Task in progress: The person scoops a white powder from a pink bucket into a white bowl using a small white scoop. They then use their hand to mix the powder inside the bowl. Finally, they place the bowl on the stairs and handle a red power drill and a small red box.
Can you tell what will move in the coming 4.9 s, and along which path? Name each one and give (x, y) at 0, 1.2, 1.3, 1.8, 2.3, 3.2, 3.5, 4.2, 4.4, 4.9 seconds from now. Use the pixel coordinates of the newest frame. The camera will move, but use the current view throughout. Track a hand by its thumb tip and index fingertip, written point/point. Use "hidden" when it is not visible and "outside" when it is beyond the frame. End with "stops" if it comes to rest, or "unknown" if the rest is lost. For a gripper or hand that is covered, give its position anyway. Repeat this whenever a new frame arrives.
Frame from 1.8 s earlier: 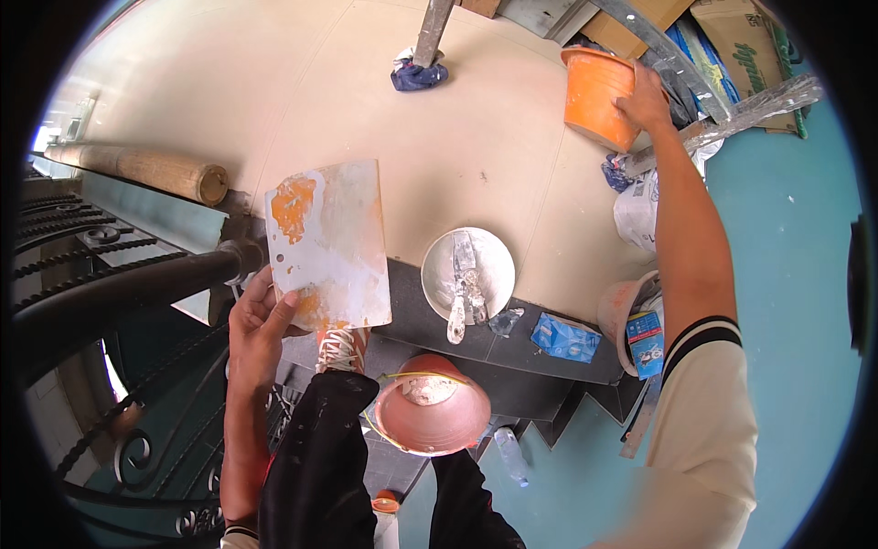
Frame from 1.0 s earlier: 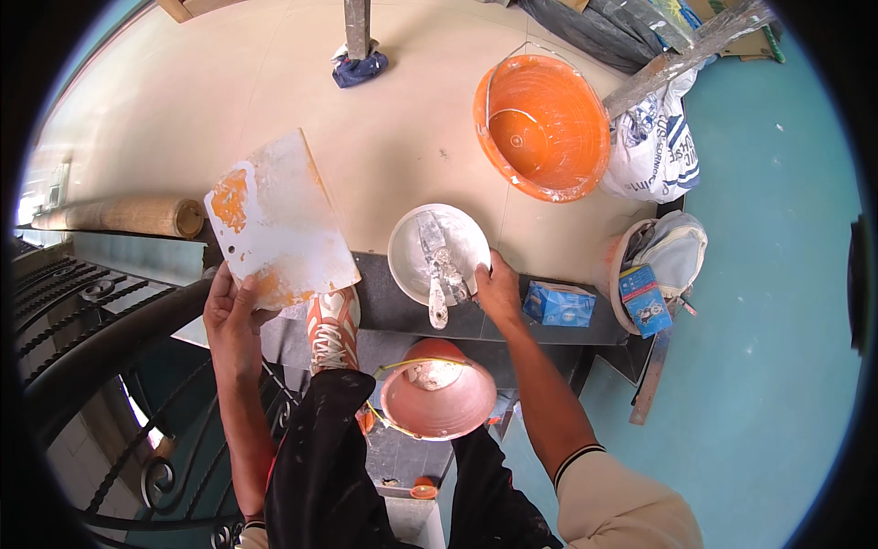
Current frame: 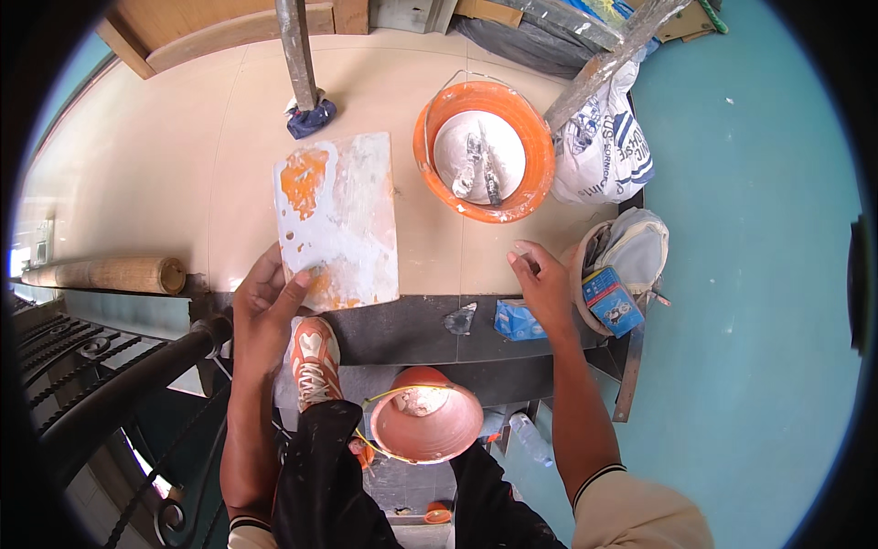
white and orange plastic board: (338, 222) (507, 109) stops
light blue patterned box: (520, 320) (545, 243) (544, 189) (475, 142) stops
blue box with red stripe: (612, 301) (612, 301) (612, 301) (612, 301) (604, 297) (534, 156) (534, 175) stops
left hand: (307, 269)/(301, 234) (382, 173)/(380, 158) (376, 179)/(375, 163) (373, 196)/(372, 185) (367, 219)/(368, 207) (275, 291)/(275, 277) (281, 324)/(277, 308) (330, 508)/(318, 489) (317, 543)/(300, 527) (428, 540)/(407, 527)
right hand: (513, 256)/(517, 245) (557, 260)/(574, 231) (566, 205)/(568, 185) (573, 322)/(598, 304) (596, 321)/(630, 292) (518, 144)/(565, 132) (520, 260)/(546, 237) (534, 481)/(539, 475) (540, 464)/(549, 459) (537, 446)/(545, 446)

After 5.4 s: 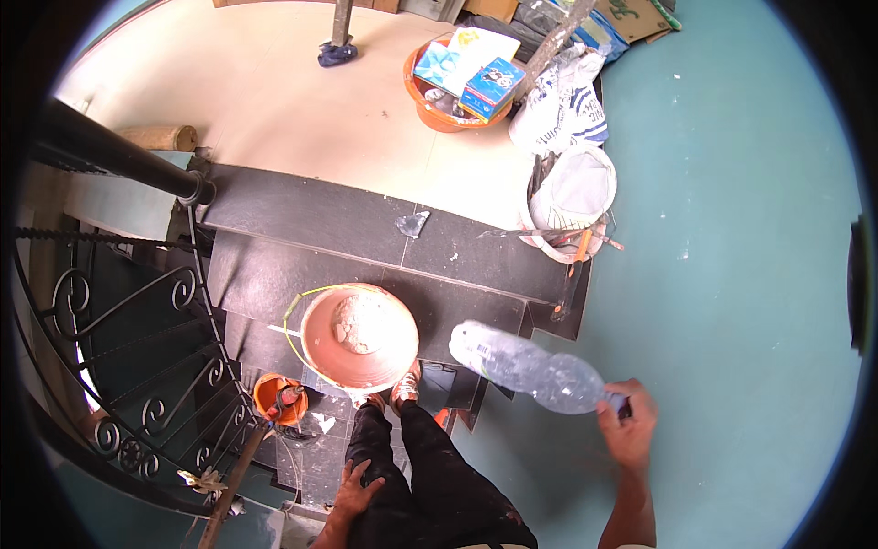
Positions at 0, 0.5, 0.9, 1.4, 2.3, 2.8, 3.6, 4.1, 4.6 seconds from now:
clear plastic water bottle: (532, 368) (532, 137) (525, 142) (532, 140) stops
small dark scraper blade: (413, 224) (413, 224) (413, 224) (413, 224) (369, 343) (375, 352) (373, 361) (363, 359) (364, 361)
left hand: (385, 484)/(367, 461) (396, 487)/(379, 466) (406, 479)/(391, 463) (399, 482)/(386, 467) (360, 381)/(364, 381) (365, 349)/(381, 364) (366, 353)/(381, 354) (373, 367)/(372, 360) (380, 366)/(366, 352)
right hand: (594, 407)/(608, 391) (568, 119)/(577, 118) (531, 157)/(540, 139) (428, 249)/(432, 233) (391, 360)/(393, 340) (395, 361)/(395, 353) (399, 363)/(396, 349) (380, 345)/(377, 334) (439, 91)/(453, 87)

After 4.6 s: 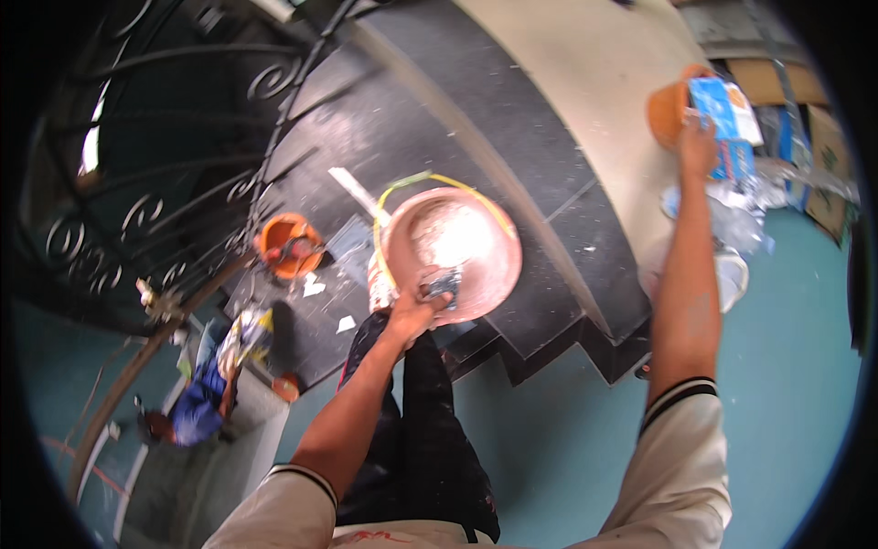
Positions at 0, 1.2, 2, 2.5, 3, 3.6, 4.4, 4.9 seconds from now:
white-handled putty knife: hidden (491, 278) (478, 289) (473, 292) (452, 306) (480, 295) (463, 304) (456, 323)
small dark scraper blade: (442, 285) (436, 287) (436, 298) (434, 298) (429, 298) (414, 292) (420, 297) (426, 308)
left hand: (450, 297)/(439, 271) (433, 275)/(438, 282) (431, 284)/(437, 284) (437, 296)/(434, 294) (424, 308)/(422, 296) (419, 303)/(415, 290) (418, 295)/(417, 294) (425, 292)/(430, 298)
right hand: (687, 111)/(692, 115) (497, 309)/(499, 290) (475, 297)/(476, 297) (471, 304)/(475, 297) (455, 314)/(461, 307) (478, 303)/(482, 300) (470, 304)/(460, 307) (469, 323)/(453, 341)

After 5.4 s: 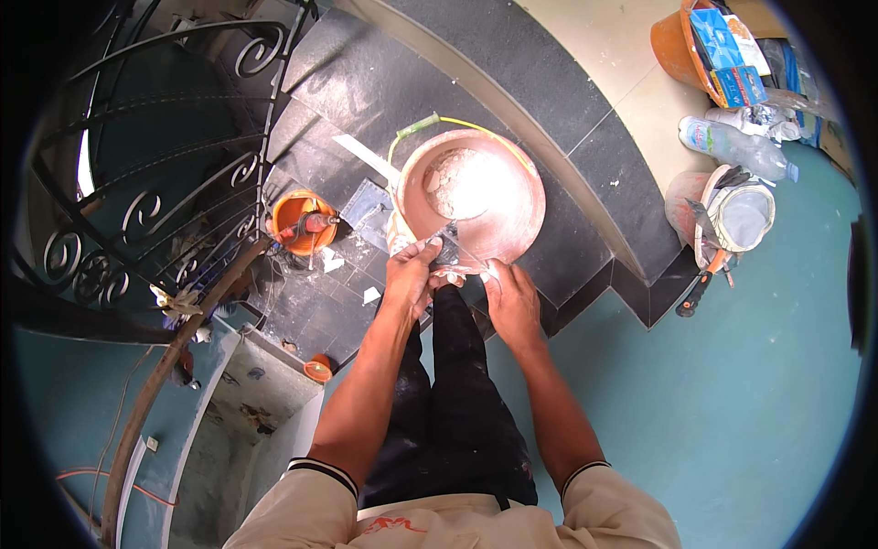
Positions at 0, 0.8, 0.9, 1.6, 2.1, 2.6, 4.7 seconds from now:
white-handled putty knife: (477, 265) (757, 111) (786, 83) hidden hidden hidden hidden
small dark scraper blade: (444, 246) (676, 98) (722, 74) hidden hidden hidden hidden
red power drill: (306, 225) (306, 225) (306, 225) (306, 225) (306, 225) (306, 225) (351, 275)
left hand: (439, 244)/(441, 248) (609, 243)/(600, 199) (701, 328)/(703, 267) (528, 336)/(524, 298) (383, 354)/(370, 342) (345, 364)/(339, 349) (353, 330)/(348, 323)
right hand: (488, 282)/(492, 263) (701, 109)/(712, 122) (739, 79)/(747, 92) (724, 101)/(725, 88) (717, 85)/(727, 77) (542, 294)/(548, 298) (352, 305)/(385, 273)

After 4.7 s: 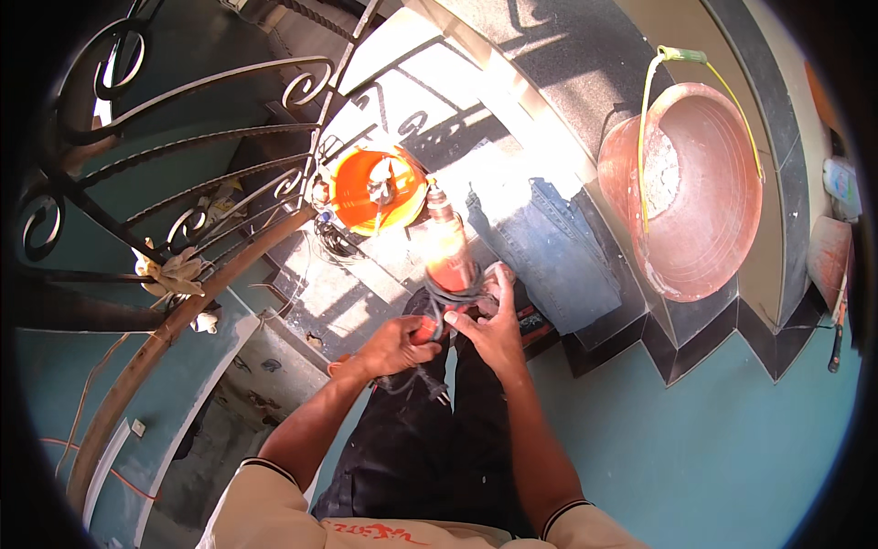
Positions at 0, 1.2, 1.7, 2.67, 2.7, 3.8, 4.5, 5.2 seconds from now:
red power drill: (447, 268) (593, 280) stops
red drill with mixing paddle: hidden hidden hidden (294, 250) (293, 256) (347, 418) (374, 501) outside
left hand: (441, 352)/(431, 339) (326, 157)/(329, 163) (333, 144)/(333, 156) (256, 288)/(261, 296) (256, 296)/(261, 306) (288, 459)/(253, 426) outside/(356, 500) outside
right hand: (451, 316)/(500, 272) (593, 308)/(617, 284) (590, 312)/(611, 289) (611, 315)/(629, 293) (609, 316)/(626, 295) (373, 419)/(386, 364) (443, 425)/(442, 394) (699, 545)/(708, 503)

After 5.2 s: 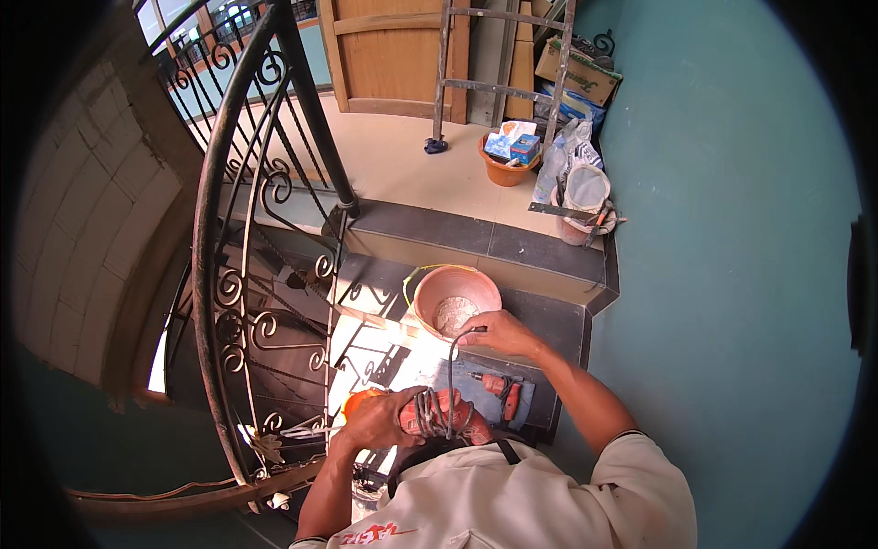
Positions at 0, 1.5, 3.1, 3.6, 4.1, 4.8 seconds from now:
red drill with mixing paddle: (436, 416) (475, 343) (377, 177) (377, 177) (377, 177) hidden
left hand: (417, 440)/(415, 390) (241, 177)/(222, 161) unknown
right hand: (459, 342)/(458, 340) (509, 384)/(494, 389) (340, 272)/(343, 271) (426, 446)/(428, 450) (500, 474)/(504, 476) (500, 473)/(503, 472)

